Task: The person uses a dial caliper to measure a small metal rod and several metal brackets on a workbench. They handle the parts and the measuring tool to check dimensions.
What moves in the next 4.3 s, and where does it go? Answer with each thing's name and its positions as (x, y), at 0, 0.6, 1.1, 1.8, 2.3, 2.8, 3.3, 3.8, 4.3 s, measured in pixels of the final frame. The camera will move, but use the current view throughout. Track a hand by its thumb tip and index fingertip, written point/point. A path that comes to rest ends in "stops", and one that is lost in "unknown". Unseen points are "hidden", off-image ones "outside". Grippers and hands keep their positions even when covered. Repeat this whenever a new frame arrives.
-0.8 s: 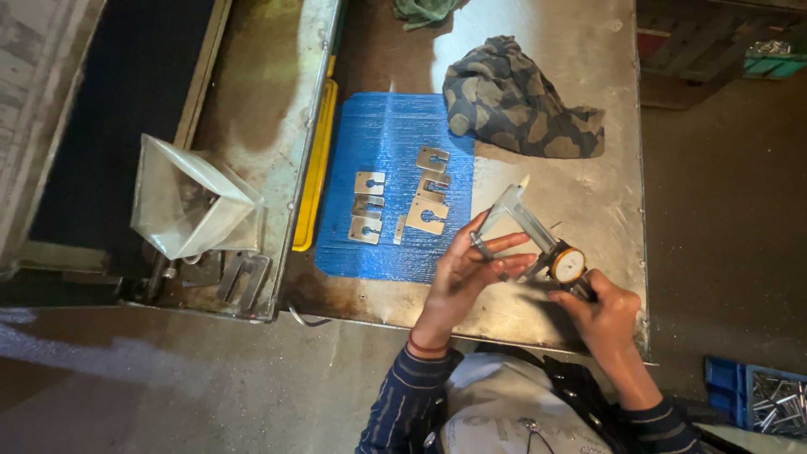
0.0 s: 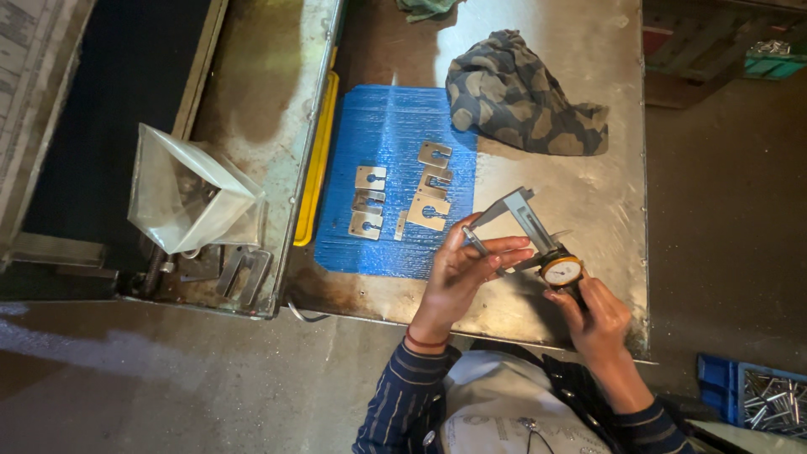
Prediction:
left hand: (493, 256)/(489, 211) (499, 254)/(489, 212) (503, 265)/(475, 210) (506, 268)/(498, 227) (489, 257)/(483, 220) (504, 263)/(497, 230) (506, 268)/(498, 235) (506, 269)/(485, 225) (498, 260)/(490, 228)

